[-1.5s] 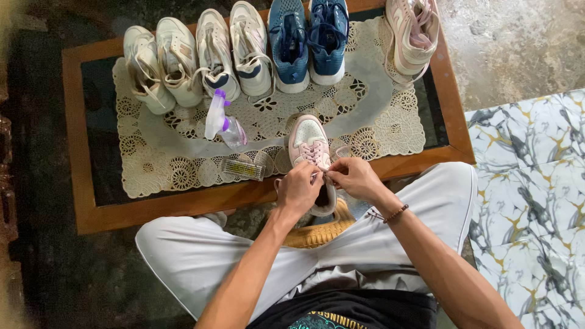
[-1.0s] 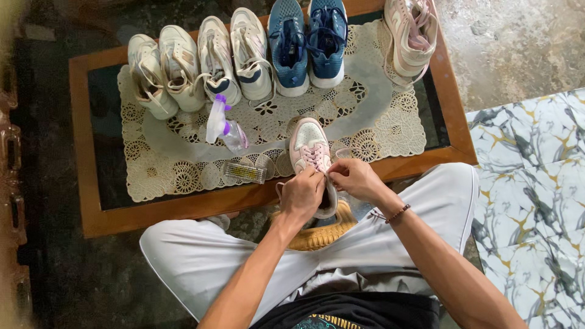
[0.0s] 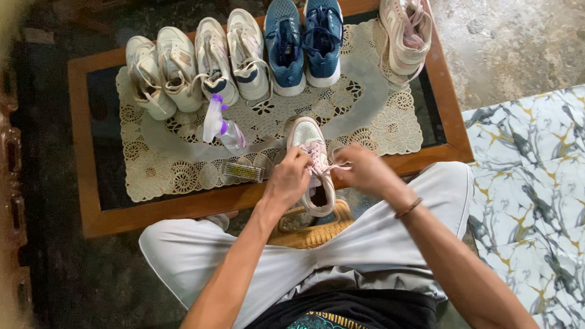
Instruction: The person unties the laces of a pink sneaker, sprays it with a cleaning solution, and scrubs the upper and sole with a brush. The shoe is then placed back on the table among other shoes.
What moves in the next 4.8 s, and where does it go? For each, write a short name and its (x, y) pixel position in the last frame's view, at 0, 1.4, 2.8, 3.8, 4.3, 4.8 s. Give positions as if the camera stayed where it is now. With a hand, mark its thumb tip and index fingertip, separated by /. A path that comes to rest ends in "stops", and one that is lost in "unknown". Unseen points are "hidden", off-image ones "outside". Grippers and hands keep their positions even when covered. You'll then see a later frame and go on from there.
pink shoelace: (319, 164) (320, 162) (314, 161) (307, 159) stops
left hand: (308, 170)/(310, 165) (312, 179)/(309, 163) (309, 180)/(305, 170) (304, 155)/(303, 142) (290, 172)/(289, 167) (304, 162)/(303, 157)
right hand: (339, 169)/(338, 161) (370, 160)/(374, 148) (331, 154)/(342, 161) (309, 147)/(310, 143) (330, 143)/(334, 139) (312, 161)/(308, 154)

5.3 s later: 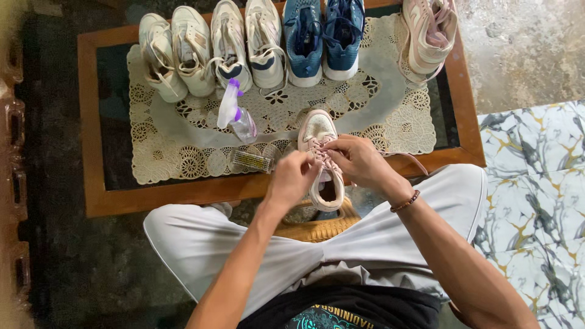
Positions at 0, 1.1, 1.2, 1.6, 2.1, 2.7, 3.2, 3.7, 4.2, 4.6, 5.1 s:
left hand: (322, 163)/(314, 161) (316, 170)/(313, 168) (316, 170)/(313, 170) (315, 167)/(314, 165) (264, 147)/(269, 152) (254, 156)/(255, 158) (260, 168)/(260, 170) (306, 172)/(306, 170) (302, 173)/(304, 166) (327, 172)/(334, 169) (282, 163)/(282, 161)
right hand: (329, 154)/(325, 150) (325, 174)/(330, 175) (326, 174)/(331, 176) (320, 173)/(324, 174) (339, 157)/(336, 148) (345, 163)/(344, 165) (345, 164)/(342, 163) (341, 167)/(349, 171) (346, 161)/(341, 157) (350, 130)/(335, 121) (381, 136)/(376, 133)

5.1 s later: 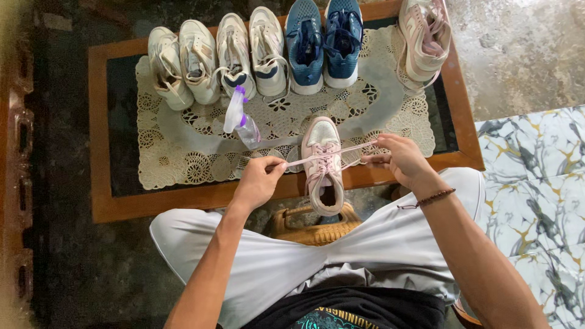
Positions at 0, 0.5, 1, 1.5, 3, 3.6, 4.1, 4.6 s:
left hand: (286, 165)/(285, 163) (315, 160)/(320, 152) (319, 157)/(320, 150) (321, 184)/(315, 178) (316, 180)/(313, 173) (314, 174)/(312, 170) (313, 172)/(309, 172) (265, 154)/(268, 158)
right hand: (382, 139)/(376, 136) (323, 163)/(317, 149) (329, 163)/(327, 147) (334, 171)/(334, 166) (325, 178)/(327, 177) (324, 179)/(324, 175) (323, 177)/(323, 174) (330, 178)/(335, 162)

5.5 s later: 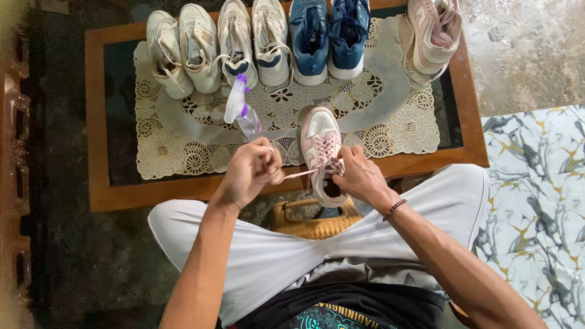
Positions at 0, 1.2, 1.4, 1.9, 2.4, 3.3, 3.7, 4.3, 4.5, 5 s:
pink shoelace: (322, 159) (321, 152) (322, 153) (323, 150) (323, 151) (325, 152) (324, 151) (328, 148) (327, 149) (325, 154)
left hand: (267, 148)/(264, 161) (290, 185)/(280, 185) (293, 175)/(291, 172) (311, 168)/(309, 162) (300, 166)/(294, 164) (312, 145)/(325, 129) (307, 152)/(312, 140) (327, 158)/(328, 149) (326, 161)/(325, 153) (324, 172)/(323, 167)
right hand: (335, 176)/(342, 156) (332, 171)/(342, 160) (329, 172)/(336, 157) (332, 173)/(335, 158) (334, 173)/(337, 159) (322, 158)/(321, 162) (336, 150)/(334, 153) (334, 151)/(333, 151) (337, 147)/(335, 149) (331, 173)/(337, 170)

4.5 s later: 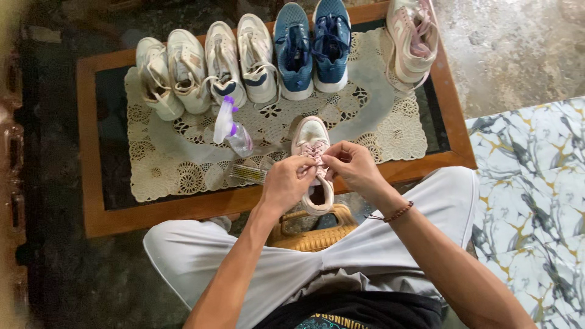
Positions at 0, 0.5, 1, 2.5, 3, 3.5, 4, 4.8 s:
left hand: (315, 171)/(314, 163) (315, 181)/(314, 177) (321, 182)/(319, 182) (327, 182)/(323, 163) (321, 191)/(311, 166) (321, 191)/(311, 188) (309, 184)/(302, 186) (303, 163)/(301, 158)
right hand: (325, 156)/(324, 159) (322, 182)/(329, 179) (329, 175)/(327, 177) (370, 154)/(367, 164) (417, 132)/(413, 134) (332, 179)/(334, 173) (343, 174)/(345, 173) (334, 169)/(350, 186)

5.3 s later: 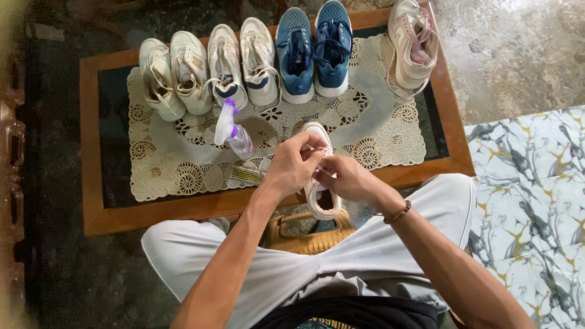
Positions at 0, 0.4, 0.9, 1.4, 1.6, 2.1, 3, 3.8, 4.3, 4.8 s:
left hand: (322, 152)/(322, 147) (316, 147)/(317, 141) (318, 170)/(320, 154) (314, 169)/(317, 164) (310, 167)/(307, 171) (311, 162)/(311, 169) (311, 167)/(313, 168) (287, 171)/(287, 177) (309, 181)/(311, 171) (306, 180)/(305, 176)
right hand: (317, 176)/(317, 174) (324, 169)/(325, 176) (323, 163)/(323, 170) (326, 159)/(329, 168) (323, 162)/(327, 169) (319, 166)/(321, 167) (335, 173)/(336, 164) (394, 126)/(400, 131) (332, 181)/(336, 171) (336, 169)/(346, 172)

